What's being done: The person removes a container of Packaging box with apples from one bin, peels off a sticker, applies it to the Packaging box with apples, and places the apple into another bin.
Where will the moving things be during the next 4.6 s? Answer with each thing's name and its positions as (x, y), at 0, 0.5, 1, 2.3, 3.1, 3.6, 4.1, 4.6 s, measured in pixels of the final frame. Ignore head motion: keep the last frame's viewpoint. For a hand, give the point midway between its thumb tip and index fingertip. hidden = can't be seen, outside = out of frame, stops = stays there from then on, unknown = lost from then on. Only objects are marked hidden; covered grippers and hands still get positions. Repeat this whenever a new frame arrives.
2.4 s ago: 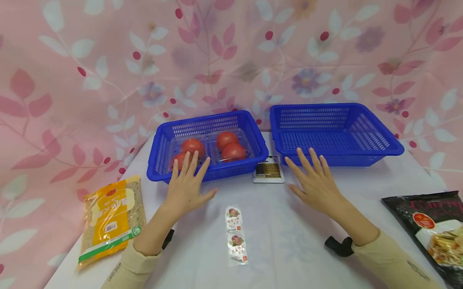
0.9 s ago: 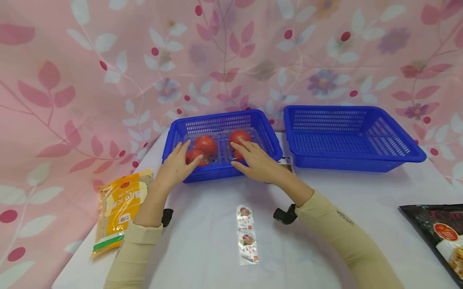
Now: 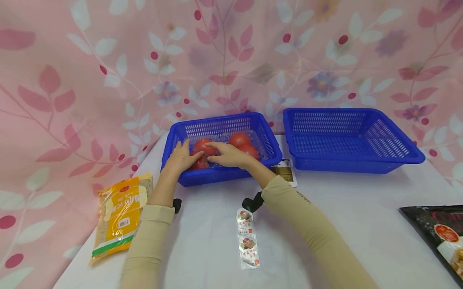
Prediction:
clear plastic box of red fruit: (201, 153) (202, 154) (201, 154) (201, 153) (205, 144) (212, 139) (221, 136) (233, 139)
left hand: (192, 145) (193, 145) (192, 145) (195, 144) (198, 136) (207, 134) (216, 132) (230, 134)
right hand: (204, 152) (207, 149) (204, 148) (204, 145) (209, 135) (216, 130) (225, 126) (237, 127)

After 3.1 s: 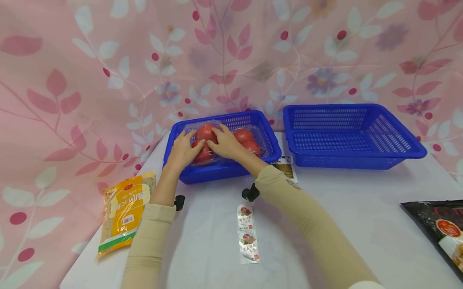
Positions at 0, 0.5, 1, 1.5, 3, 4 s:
clear plastic box of red fruit: (205, 143) (212, 137) (220, 134) (232, 136) (284, 190) (290, 218)
left hand: (198, 135) (207, 133) (215, 130) (228, 132) (283, 200) (291, 232)
right hand: (209, 134) (215, 128) (224, 124) (236, 125) (295, 189) (298, 220)

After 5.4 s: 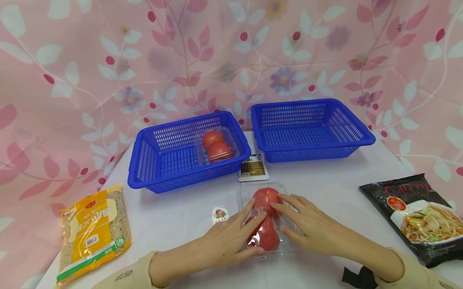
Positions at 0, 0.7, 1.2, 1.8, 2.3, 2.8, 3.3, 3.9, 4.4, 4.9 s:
white fruit sticker: (220, 215) (220, 215) (220, 215) (220, 215) (220, 215) (223, 222) (223, 221) (231, 226) (231, 228) (225, 225)
sticker backing strip with a second label: (221, 221) (221, 221) (221, 221) (221, 221) (221, 221) (225, 240) (225, 240) (229, 246) stops
left hand: (265, 232) (238, 212) (209, 212) (216, 221) (218, 226) (223, 231) (225, 231) (232, 230) (233, 234) (227, 229)
right hand: (275, 218) (268, 217) (258, 219) (255, 223) (253, 225) (251, 228) stops

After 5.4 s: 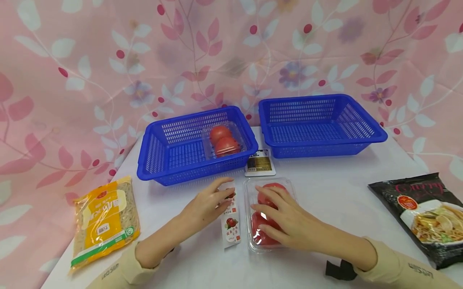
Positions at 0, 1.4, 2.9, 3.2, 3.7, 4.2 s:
white fruit sticker: (229, 201) hidden (262, 208) stops
sticker backing strip with a second label: (230, 218) hidden (258, 216) (257, 213) (256, 212) (251, 211)
left hand: (232, 199) (266, 203) (256, 212) (255, 207) (255, 211) (258, 211)
right hand: (254, 219) (269, 200) stops

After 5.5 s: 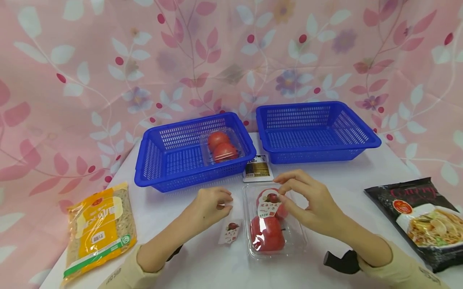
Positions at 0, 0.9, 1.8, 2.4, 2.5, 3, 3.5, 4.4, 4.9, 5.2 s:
white fruit sticker: (268, 203) (274, 202) (274, 204) (274, 204) (274, 205) (277, 209) (275, 210) stops
sticker backing strip with a second label: (231, 226) (220, 231) (226, 247) stops
left hand: (231, 206) (214, 216) (220, 216) (247, 214) (254, 215) (270, 218) (268, 219) (267, 219) stops

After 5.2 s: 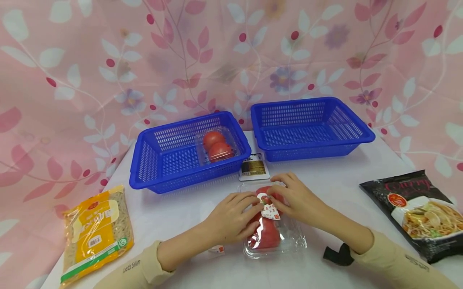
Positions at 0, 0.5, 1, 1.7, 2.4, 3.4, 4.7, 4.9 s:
clear plastic box of red fruit: (270, 220) (270, 220) (270, 220) (267, 219) (267, 220) (272, 199) (283, 139) (285, 132)
white fruit sticker: (268, 206) (267, 207) (267, 208) (267, 207) (269, 207) (276, 187) (286, 126) (288, 120)
left hand: (260, 215) (259, 219) (258, 226) (246, 213) (259, 215) (273, 201) (281, 137) (284, 129)
right hand: (269, 200) (271, 210) (272, 214) (274, 214) (272, 216) (279, 199) (293, 134) (295, 127)

